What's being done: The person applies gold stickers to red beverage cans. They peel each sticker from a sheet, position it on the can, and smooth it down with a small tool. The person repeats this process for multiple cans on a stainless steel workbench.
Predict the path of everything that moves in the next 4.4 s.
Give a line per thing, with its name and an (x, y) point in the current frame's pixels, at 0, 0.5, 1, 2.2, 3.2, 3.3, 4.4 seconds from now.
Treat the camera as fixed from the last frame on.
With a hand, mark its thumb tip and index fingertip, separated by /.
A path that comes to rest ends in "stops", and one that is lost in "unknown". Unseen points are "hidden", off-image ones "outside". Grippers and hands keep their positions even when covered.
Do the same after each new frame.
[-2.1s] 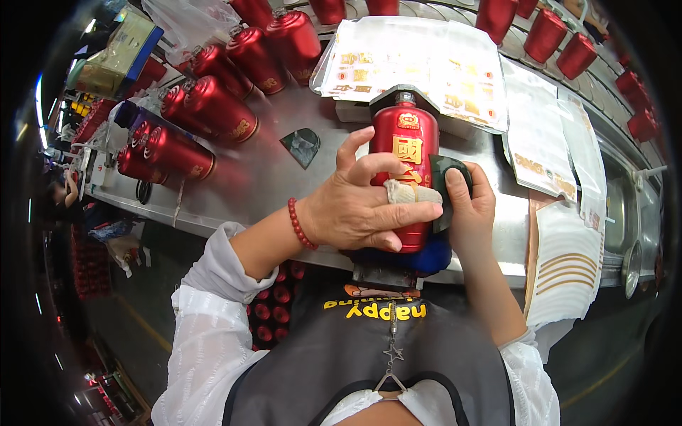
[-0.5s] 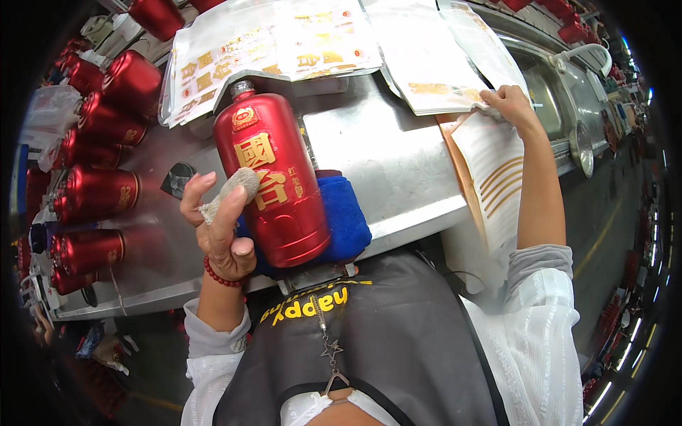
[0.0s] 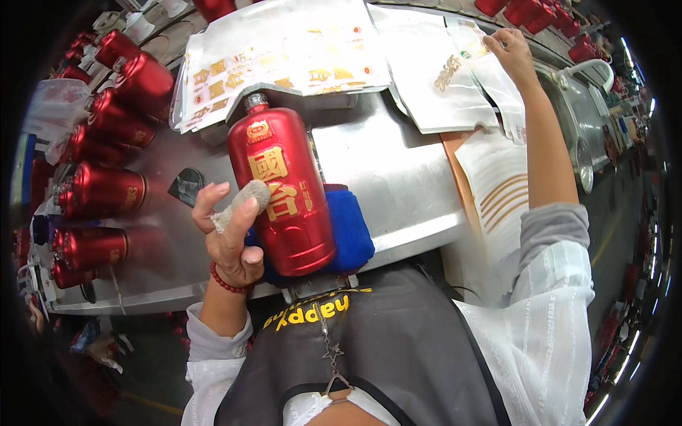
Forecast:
dark green scraper: hidden hidden hidden (371, 149) hidden hidden (350, 202)
gold dragon band sticker: (456, 64) (461, 55) (437, 103) (312, 229) (310, 220) stops
left hand: (256, 257)/(254, 200) (285, 246)/(292, 181) (284, 181)/(308, 137) (268, 249)/(271, 256) (263, 232)/(265, 246) (263, 232)/(265, 246) (291, 243)/(241, 168)
right hand: (485, 38)/(492, 40) (477, 38)/(485, 39) (480, 76)/(496, 82) (377, 196)/(403, 198) (359, 198)/(377, 201) (358, 198)/(376, 201) (323, 229)/(323, 153)

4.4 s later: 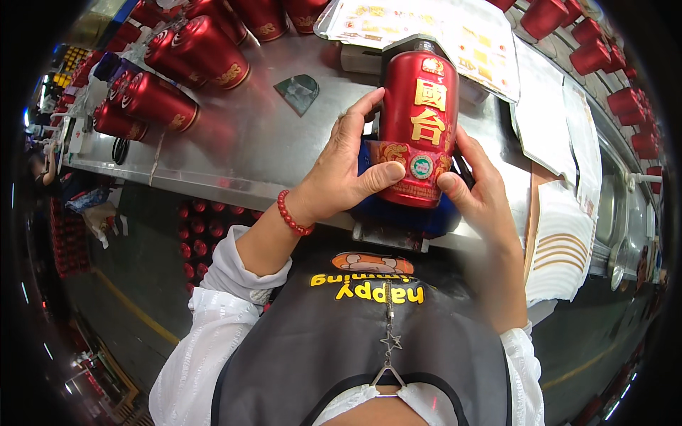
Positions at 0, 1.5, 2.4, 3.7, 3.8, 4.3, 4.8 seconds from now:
dark green scraper: (462, 170) (459, 173) hidden (502, 185) (475, 174) (469, 183) (472, 149)
gold dragon band sticker: (421, 166) (420, 167) (421, 165) (413, 163) (413, 162) (417, 163) (406, 162)
left hand: (405, 174)/(378, 93) (393, 214)/(379, 103) (396, 207)/(375, 147) (419, 205)/(383, 110) (418, 203)/(387, 110) (410, 208)/(410, 138) (407, 201)/(375, 108)
right hand: (435, 179)/(452, 122) (432, 190)/(454, 119) (431, 209)/(441, 158) (480, 185)/(494, 152) (472, 163)/(478, 139) (474, 170)/(472, 160) (462, 147)/(473, 137)

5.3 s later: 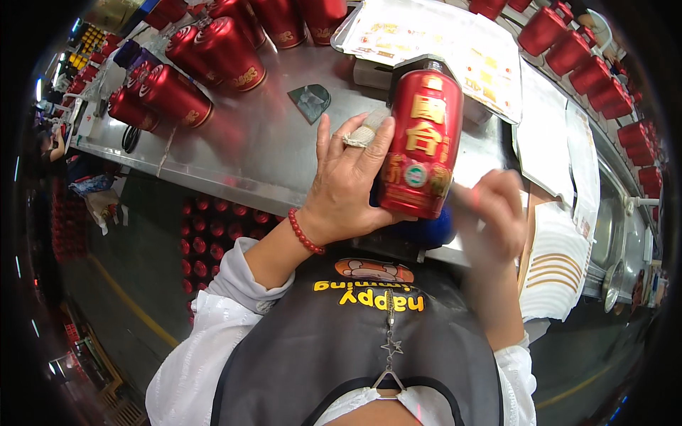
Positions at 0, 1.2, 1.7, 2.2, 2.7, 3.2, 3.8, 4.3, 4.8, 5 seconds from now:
red bottle with gold characters: (422, 141) (422, 140) (416, 138) (418, 137) (420, 142) (426, 138) (450, 155) (446, 165) (422, 140) (424, 141)
dark green scraper: hidden (471, 189) (447, 181) (443, 173) (469, 192) (465, 197) hidden hidden hidden hidden
gold dragon band sticker: (416, 175) (429, 178) (412, 173) (410, 172) (426, 177) (430, 178) (434, 179) (432, 179) (419, 170) (442, 180)
thin gold strip sticker: hidden hidden hidden hidden hidden hidden (544, 278) (545, 276) (531, 260) (508, 239)
left hand: (407, 212)/(390, 116) (424, 174)/(384, 106) (405, 187)/(384, 114) (413, 217)/(403, 130) (395, 220)/(387, 151) (415, 235)/(446, 202) (396, 221)/(409, 193) (465, 279)/(494, 285) (397, 201)/(391, 139) (408, 200)/(428, 163)
right hand: (442, 198)/(449, 192) (481, 176)/(478, 157) (453, 164)/(454, 145) (448, 157)/(450, 132) (474, 182)/(473, 169) (472, 187)/(469, 174) (551, 287)/(550, 269) (540, 281)/(543, 274) (542, 274)/(542, 277) (519, 254)/(521, 256)

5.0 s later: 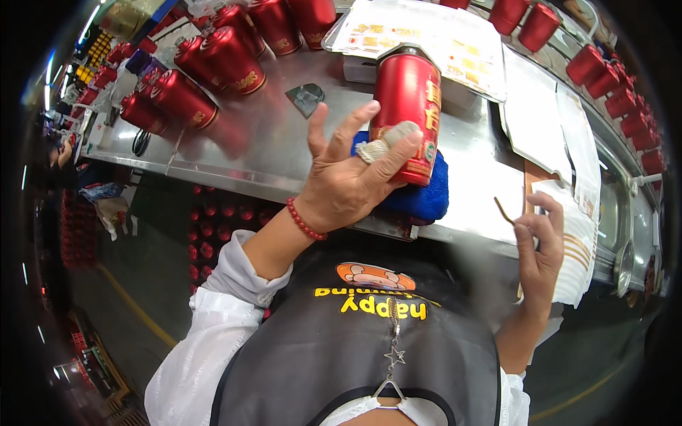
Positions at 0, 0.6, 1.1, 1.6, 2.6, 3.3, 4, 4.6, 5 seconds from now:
gold dragon band sticker: (425, 150) (401, 143) (401, 143) (401, 143) (401, 143) (401, 143) (398, 144) (403, 146) (404, 146)
thin gold strip sticker: (503, 211) (405, 185) (399, 178) (403, 177) (405, 178) (410, 178) (425, 184) (434, 189) (437, 189)
left hand: (397, 177)/(409, 133) (390, 184)/(381, 177) (380, 178)/(370, 175) (385, 174)/(371, 172) (384, 176)/(371, 172) (370, 192)/(381, 174) (385, 199)/(408, 196) (387, 201)/(400, 204) (392, 200)/(397, 204)
right hand: (517, 226)/(519, 228) (423, 192)/(432, 191) (419, 181)/(434, 181) (419, 178)/(438, 184) (421, 179)/(439, 186) (420, 179)/(440, 184) (423, 190)/(439, 191) (446, 199)/(459, 202) (446, 200)/(458, 203)

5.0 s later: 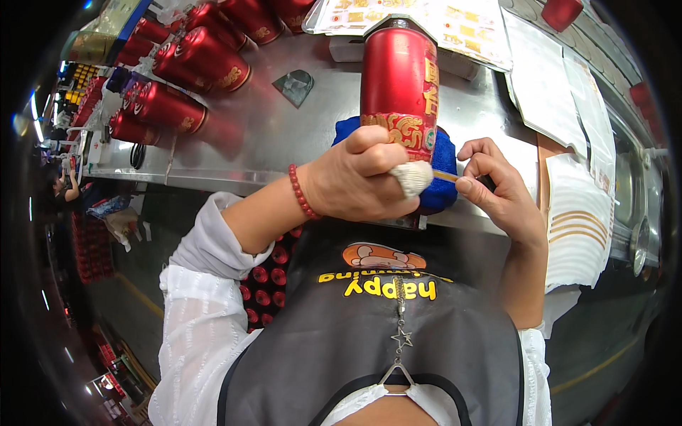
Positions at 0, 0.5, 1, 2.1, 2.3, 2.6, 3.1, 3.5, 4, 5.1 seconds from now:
gold dragon band sticker: (405, 131) (396, 131) (381, 130) (395, 129) (381, 129) (381, 129) (365, 126) (387, 128) (417, 132) (418, 132)
thin gold strip sticker: (444, 176) (430, 172) (426, 173) (436, 172) (420, 170) (429, 172) (422, 169) (415, 169) (405, 169) (391, 169)
left hand: (398, 190)/(403, 196) (384, 190)/(391, 195) (377, 187)/(386, 195) (388, 188)/(400, 196) (377, 189)/(388, 197) (384, 189)/(396, 198) (380, 188)/(390, 193) (409, 182)/(433, 176) (397, 162)/(370, 101) (406, 168)/(368, 93)
right hand: (455, 187)/(469, 187) (456, 182)/(468, 186) (454, 180)/(468, 184) (448, 177)/(461, 180) (442, 176)/(455, 178) (441, 175)/(455, 178) (435, 173)/(450, 174) (442, 168)/(452, 165) (434, 198)/(426, 167) (434, 204)/(419, 169)

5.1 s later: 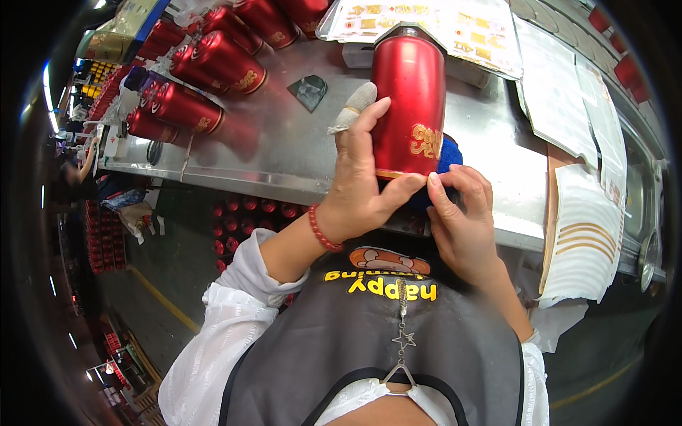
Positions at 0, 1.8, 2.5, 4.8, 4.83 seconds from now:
red bottle with gold characters: (408, 106) (403, 100) (397, 96) (382, 115) (385, 115)
gold dragon band sticker: (425, 141) (400, 135) (388, 126) (398, 158) (401, 158)
thin gold strip sticker: (399, 176) hidden hidden (379, 191) (383, 191)
left hand: (412, 176)/(378, 101) (379, 169)/(366, 119) (382, 162)/(364, 110) (383, 187)/(342, 112) (386, 187)/(344, 111)
right hand: (441, 211)/(426, 177) (424, 159)/(429, 144) (410, 164)/(420, 147) (610, 193)/(614, 203) (611, 193)/(614, 203)

